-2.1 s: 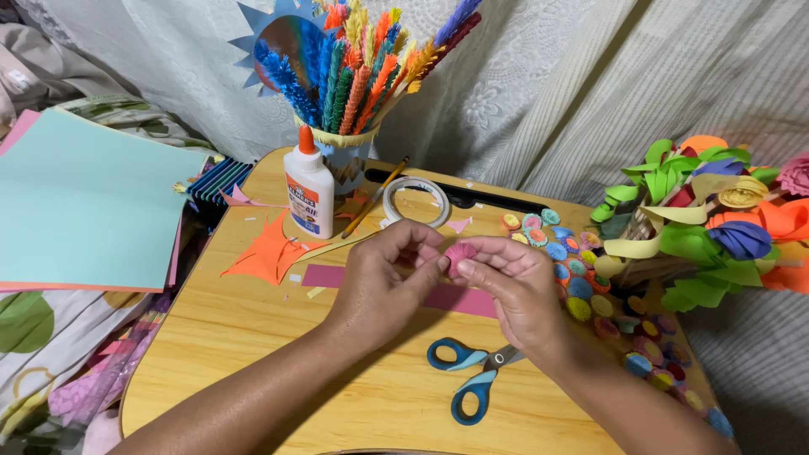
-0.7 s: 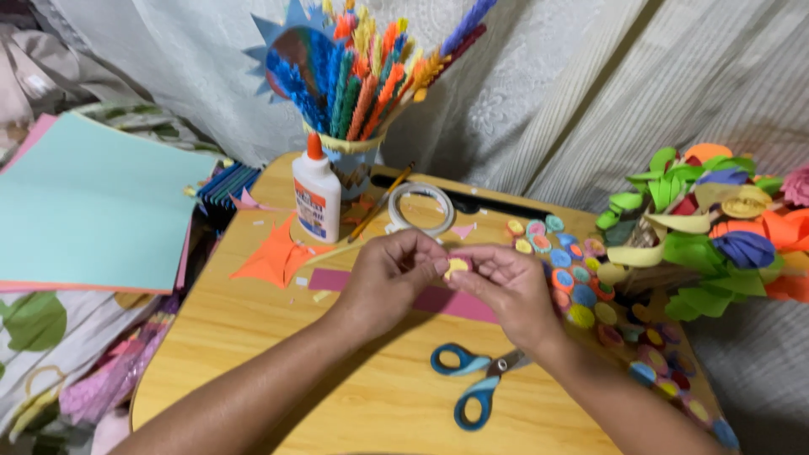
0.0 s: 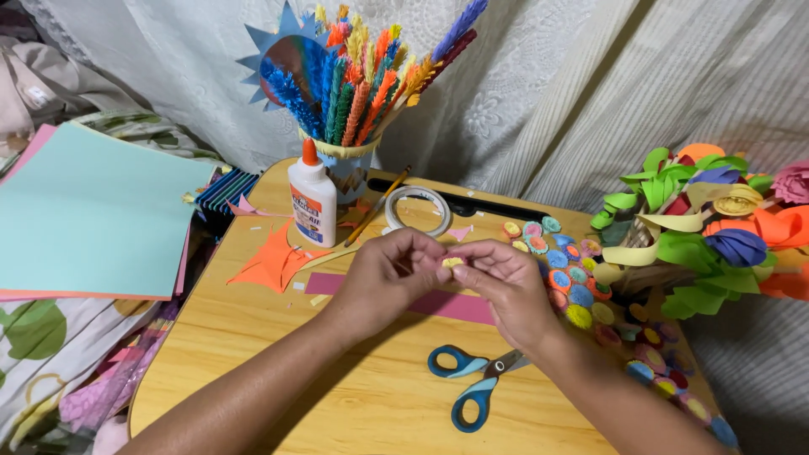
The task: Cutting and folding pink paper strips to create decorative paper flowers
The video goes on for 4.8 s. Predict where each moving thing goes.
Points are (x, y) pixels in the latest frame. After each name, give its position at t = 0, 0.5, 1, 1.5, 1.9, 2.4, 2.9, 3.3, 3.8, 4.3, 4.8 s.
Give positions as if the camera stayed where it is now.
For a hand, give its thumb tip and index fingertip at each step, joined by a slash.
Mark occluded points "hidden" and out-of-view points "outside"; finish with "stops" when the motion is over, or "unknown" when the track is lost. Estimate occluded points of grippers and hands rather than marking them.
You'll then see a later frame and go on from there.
pink paper flower with yellow center: (453, 263) (450, 270) (451, 262) (453, 267) (456, 270) (451, 262) (450, 270) (449, 262) (449, 268) (474, 243) (489, 231)
left hand: (452, 274)/(445, 263) (446, 274)/(443, 268) (448, 275)/(439, 261) (444, 276)/(442, 262) (448, 277)/(442, 268) (445, 272)/(439, 265) (445, 275)/(443, 269) (451, 277)/(447, 257) (444, 273)/(441, 260) (434, 264)/(435, 251) (429, 277)/(431, 269)
right hand: (453, 269)/(451, 248) (448, 279)/(448, 260) (454, 271)/(458, 254) (453, 280)/(459, 261) (453, 283)/(453, 263) (449, 274)/(452, 248) (456, 267)/(452, 254) (452, 266)/(448, 245) (457, 265)/(451, 254) (473, 242)/(470, 228) (490, 226)/(489, 212)

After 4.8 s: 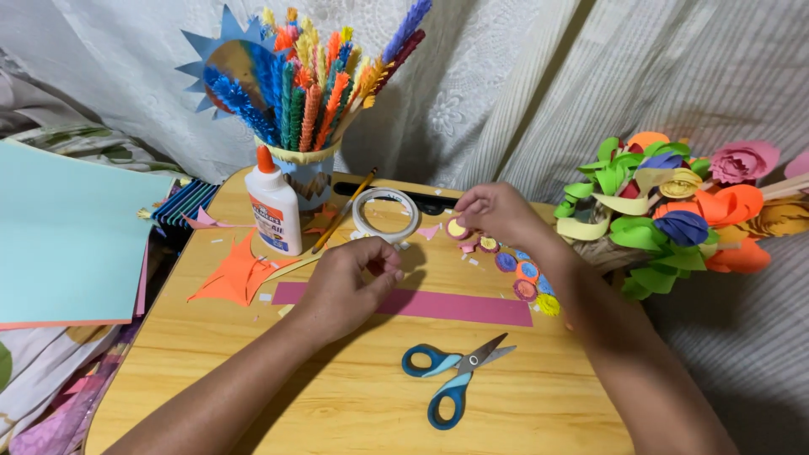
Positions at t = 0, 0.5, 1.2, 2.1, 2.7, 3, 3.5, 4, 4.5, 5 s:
small light pink paper flower: (469, 243) (469, 243) (469, 243) (469, 243) (469, 243) (469, 243) (508, 233) (502, 240) (507, 241) (490, 267)
left hand: (398, 278)/(399, 270) (394, 279)/(398, 273) (396, 284)/(396, 284) (399, 284)/(395, 284) (398, 286)/(398, 286) (405, 283)/(408, 268) (494, 308)/(471, 256) (513, 293)/(482, 250) (511, 336)/(495, 286) (463, 317)/(442, 276)
right hand: (458, 222)/(457, 209) (486, 218)/(464, 206) (456, 285)/(445, 222) (469, 253)/(470, 243) (484, 295)/(471, 277) (475, 258)/(473, 232) (504, 242)/(504, 236) (498, 247)/(500, 241) (498, 246)/(501, 243) (481, 276)/(486, 267)

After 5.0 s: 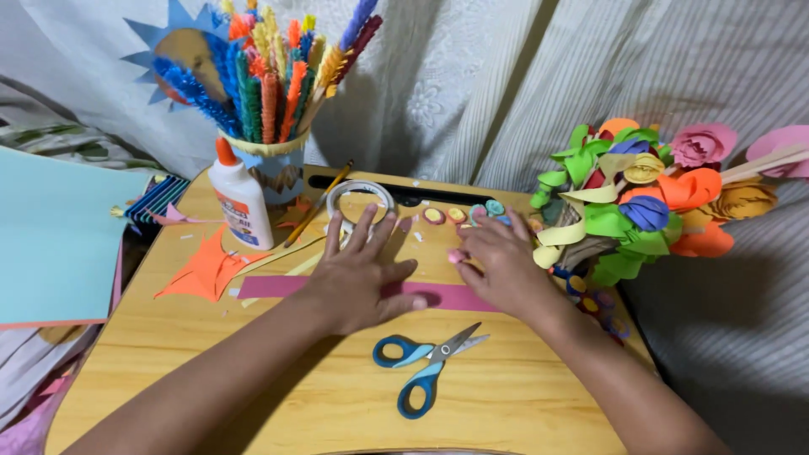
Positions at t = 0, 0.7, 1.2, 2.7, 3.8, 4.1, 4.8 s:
small light pink paper flower: (458, 257) (441, 268) stops
long pink paper strip: (407, 293) (407, 293) (407, 293) (407, 293) (407, 293) (407, 293) (332, 312)
white tape roll: (360, 203) (347, 204) (365, 206) (345, 232) (398, 183) (357, 170) (377, 218)
thin yellow paper strip: (278, 255) (278, 255) (278, 255) hidden (272, 253) (323, 245) hidden
left hand: (434, 307)/(416, 267) (440, 254)/(414, 217) (361, 234)/(360, 223) (321, 216)/(323, 239) (388, 160)/(394, 173) (366, 161)/(363, 170) (326, 311)/(318, 280)
right hand: (457, 266)/(462, 257) (449, 233)/(433, 228) (448, 219)/(426, 208) (404, 313)/(392, 258) (405, 355)/(393, 295) (425, 352)/(409, 299) (431, 402)/(410, 375)

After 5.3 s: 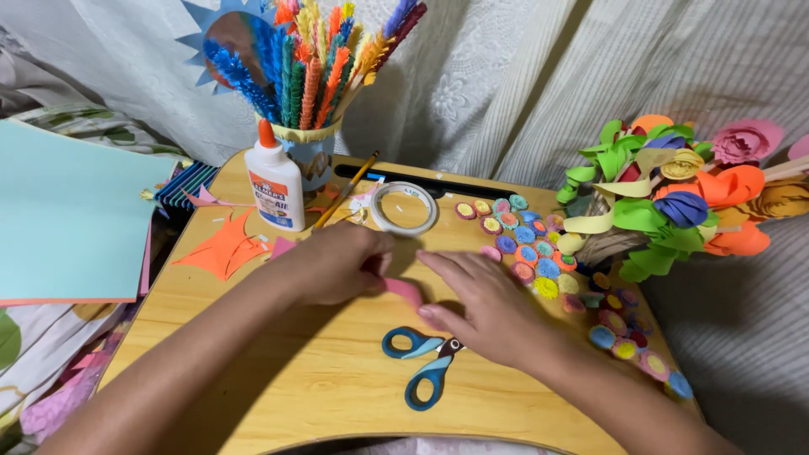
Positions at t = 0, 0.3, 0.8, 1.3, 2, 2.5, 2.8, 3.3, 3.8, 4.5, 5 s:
long pink paper strip: (402, 289) (424, 289) (473, 295) (449, 289) (436, 283) (473, 284) (464, 284) (441, 277) (423, 282) (414, 279) (423, 280)
left hand: (379, 286)/(377, 279) (382, 268)/(378, 267) (357, 257)/(360, 257) (365, 257)/(368, 260) (373, 266)/(373, 260) (372, 257)/(373, 255) (372, 259)/(374, 257) (380, 264)/(380, 250) (378, 265)/(378, 262) (366, 263)/(380, 269) (369, 260)/(375, 260)
right hand: (426, 313)/(417, 264) (469, 315)/(461, 297) (564, 324)/(563, 328) (444, 288)/(439, 259) (428, 279)/(423, 271) (453, 238)/(444, 250) (443, 241)/(442, 260) (431, 275)/(424, 265) (431, 277)/(419, 275) (442, 281)/(415, 281) (438, 283)/(419, 272)

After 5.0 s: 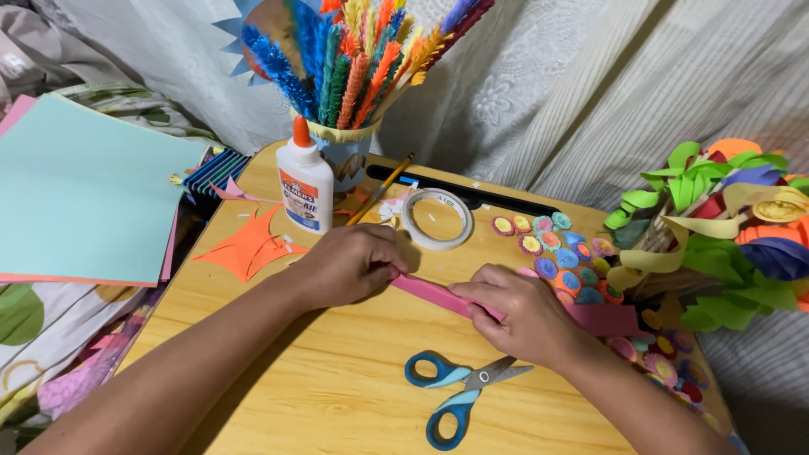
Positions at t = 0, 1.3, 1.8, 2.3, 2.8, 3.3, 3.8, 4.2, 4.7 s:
long pink paper strip: (455, 302) (438, 297) stops
left hand: (398, 274)/(405, 274) (391, 273)/(401, 279) (392, 275)/(401, 280) (389, 269)/(395, 274) (394, 272)/(399, 278) (389, 273)/(398, 275) (382, 272)/(396, 276) (383, 275)/(393, 282) (397, 291)/(405, 288)

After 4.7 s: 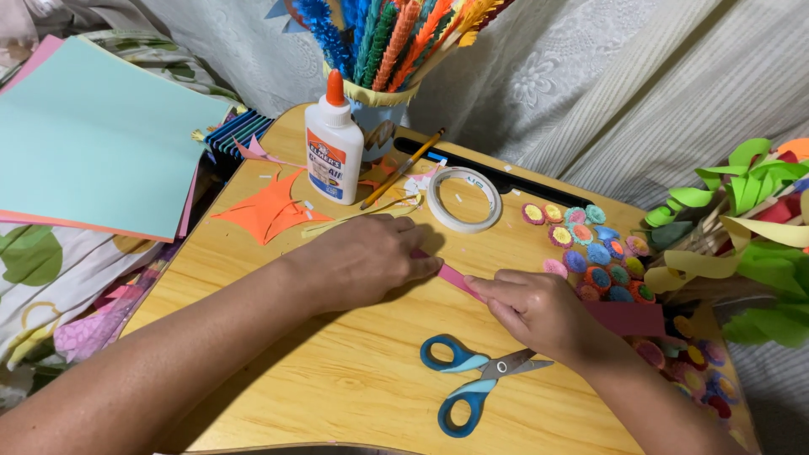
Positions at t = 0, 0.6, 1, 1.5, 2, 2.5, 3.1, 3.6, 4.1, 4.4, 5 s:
long pink paper strip: (460, 281) (460, 281) (461, 279) (469, 277) (466, 273) (474, 277) (493, 286) (507, 293) (437, 270) (426, 268) (431, 259)
left hand: (419, 269)/(427, 268) (415, 268)/(433, 266) (423, 275)/(422, 277) (415, 253)/(428, 242) (409, 248)/(428, 243) (425, 251)/(431, 244) (441, 268)/(429, 268) (449, 214)/(434, 124) (454, 206)/(454, 209) (446, 205)/(446, 208) (461, 216)/(461, 223)
right hand: (492, 294)/(466, 284) (493, 293)/(467, 284) (493, 293)/(462, 279) (482, 287)/(467, 272) (490, 288)/(462, 270) (483, 286)/(456, 271) (504, 289)/(486, 276) (480, 252)/(477, 238) (450, 225)/(468, 207) (458, 208)/(448, 180) (482, 217)/(474, 170)

